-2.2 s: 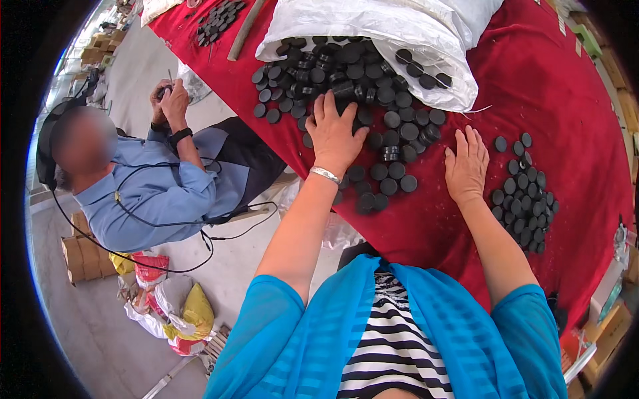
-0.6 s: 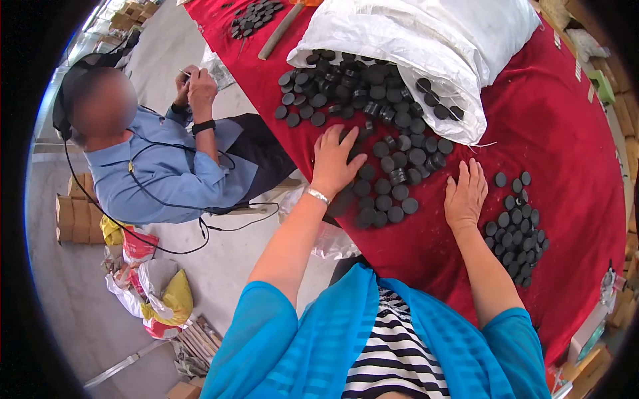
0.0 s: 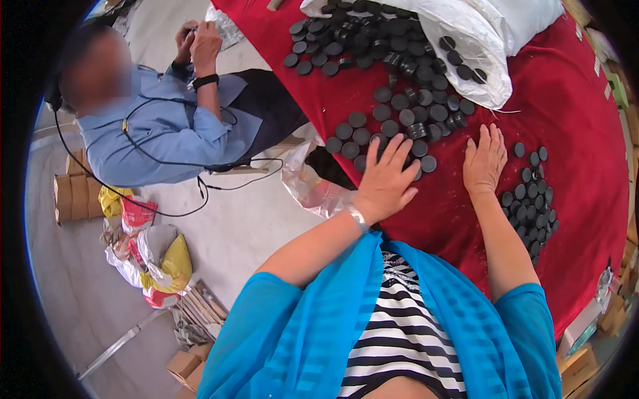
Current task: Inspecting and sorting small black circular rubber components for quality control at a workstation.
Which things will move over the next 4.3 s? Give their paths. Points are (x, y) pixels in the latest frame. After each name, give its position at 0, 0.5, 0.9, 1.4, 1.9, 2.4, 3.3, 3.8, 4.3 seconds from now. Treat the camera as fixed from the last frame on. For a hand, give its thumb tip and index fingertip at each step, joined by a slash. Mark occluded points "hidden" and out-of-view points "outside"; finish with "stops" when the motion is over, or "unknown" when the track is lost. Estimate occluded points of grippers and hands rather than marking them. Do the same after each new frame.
handful of black rubber discs: (384, 163) (349, 171) (318, 179) hidden hidden hidden hidden hidden hidden
left hand: (416, 190)/(418, 165) (373, 194)/(373, 183) (322, 182)/(320, 180) (366, 131)/(352, 110) (363, 163)/(364, 141) (374, 166)/(373, 152) (426, 133)/(423, 102) (392, 184)/(398, 156) (406, 107)/(398, 77)

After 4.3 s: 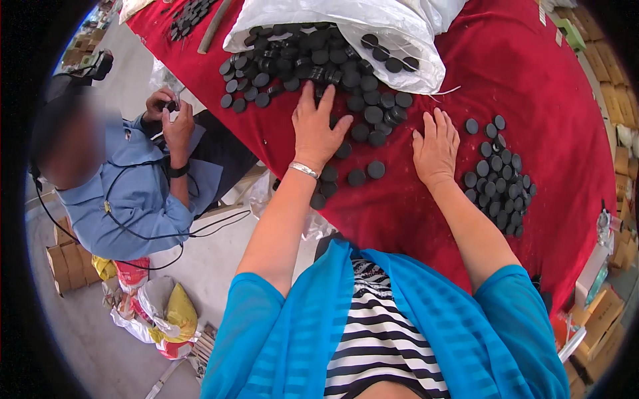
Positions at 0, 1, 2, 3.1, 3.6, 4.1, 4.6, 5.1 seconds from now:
left hand: (345, 118)/(330, 90) (342, 146)/(338, 116) (334, 138)/(332, 118) (356, 158)/(359, 136) (396, 119)/(390, 95) (360, 103)/(354, 87) (371, 132)/(370, 102) (332, 130)/(330, 123)

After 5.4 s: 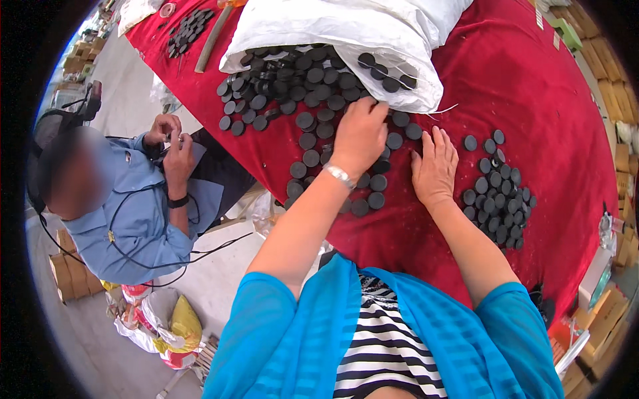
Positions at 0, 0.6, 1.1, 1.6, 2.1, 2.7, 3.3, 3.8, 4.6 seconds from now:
black rubber disc: hidden hidden hidden hidden hidden (336, 108) (338, 136) (347, 206) (353, 254)
black rubber disc: hidden hidden hidden (298, 125) (303, 144) hidden hidden hidden hidden
left hand: (384, 121)/(386, 107) (340, 105)/(321, 82) (345, 159)/(339, 143) (303, 128)/(297, 117) (308, 149)/(302, 139) (339, 126)/(339, 111) (330, 146)/(331, 127) (334, 214)/(345, 197) (341, 265)/(341, 249)

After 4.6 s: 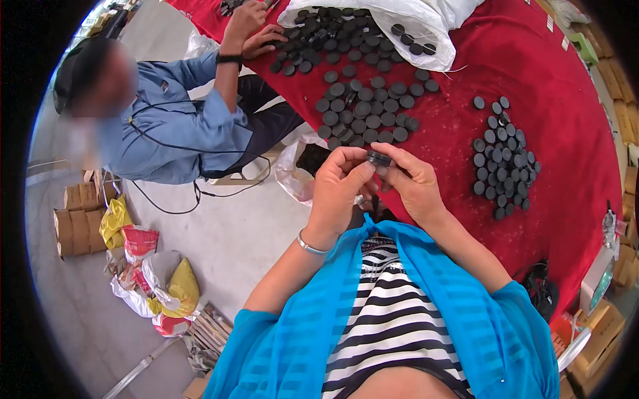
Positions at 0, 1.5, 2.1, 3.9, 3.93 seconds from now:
black rubber disc: (378, 159) (384, 150) (370, 148) stops
left hand: (368, 164)/(368, 154) (378, 155)/(377, 148) (358, 148)/(361, 142) (363, 151)/(362, 147) (362, 152)/(362, 147)
right hand: (382, 172)/(373, 147) (391, 145)/(372, 138) (389, 163)/(385, 131) (387, 176)/(386, 147) (387, 177)/(386, 148)

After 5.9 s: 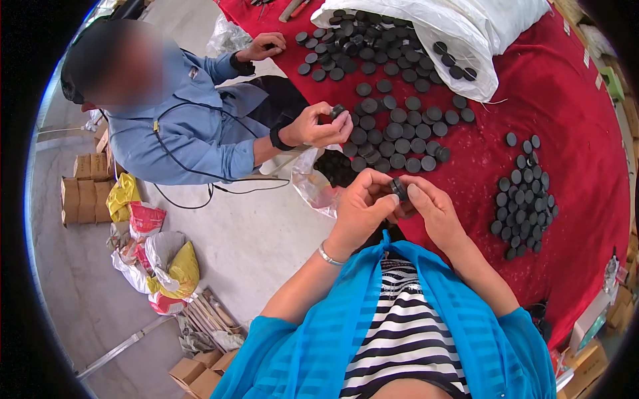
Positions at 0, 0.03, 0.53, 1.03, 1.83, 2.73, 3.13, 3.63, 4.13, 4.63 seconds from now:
black rubber disc: (399, 190) (400, 190) (406, 187) (403, 186) (396, 195) (398, 192) (402, 192) (406, 189) (414, 194) (417, 207)
left hand: (391, 194)/(389, 181) (393, 196)/(392, 182) (392, 192)/(402, 186) (396, 197)/(400, 182) (385, 189)/(393, 181) (381, 186)/(397, 189) (389, 190)/(399, 193) (400, 193)/(401, 185) (404, 206)/(402, 191) (408, 214)/(406, 204)
right hand: (413, 189)/(398, 181) (412, 189)/(397, 182) (415, 196)/(408, 181) (414, 197)/(408, 181) (408, 210)/(409, 187) (414, 191)/(399, 185) (413, 190)/(399, 186) (409, 202)/(401, 179) (416, 205)/(413, 186) (415, 219)/(414, 202)

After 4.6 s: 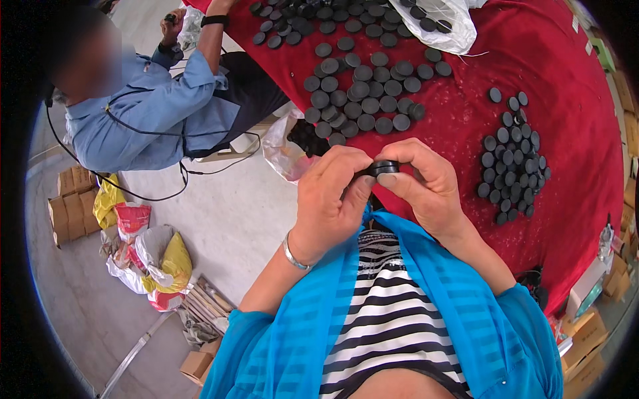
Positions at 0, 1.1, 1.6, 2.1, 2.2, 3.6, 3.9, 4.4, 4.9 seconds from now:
black rubber disc: (383, 168) (375, 150) (379, 157) (377, 151) (375, 150) (365, 153) (364, 161) (355, 145) (342, 135)
left hand: (374, 176)/(370, 166) (367, 161)/(361, 146) (373, 166)/(368, 152) (363, 163)/(360, 136) (370, 167)/(366, 137) (352, 147)/(360, 143) (357, 163)/(361, 150) (343, 145)/(347, 141) (327, 133)/(337, 134)
right hand: (383, 182)/(380, 163) (383, 161)/(378, 140) (386, 163)/(379, 151) (389, 136)/(373, 135) (387, 137)/(370, 135) (372, 168)/(367, 138) (374, 173)/(367, 146) (371, 167)/(365, 128) (379, 170)/(381, 156)

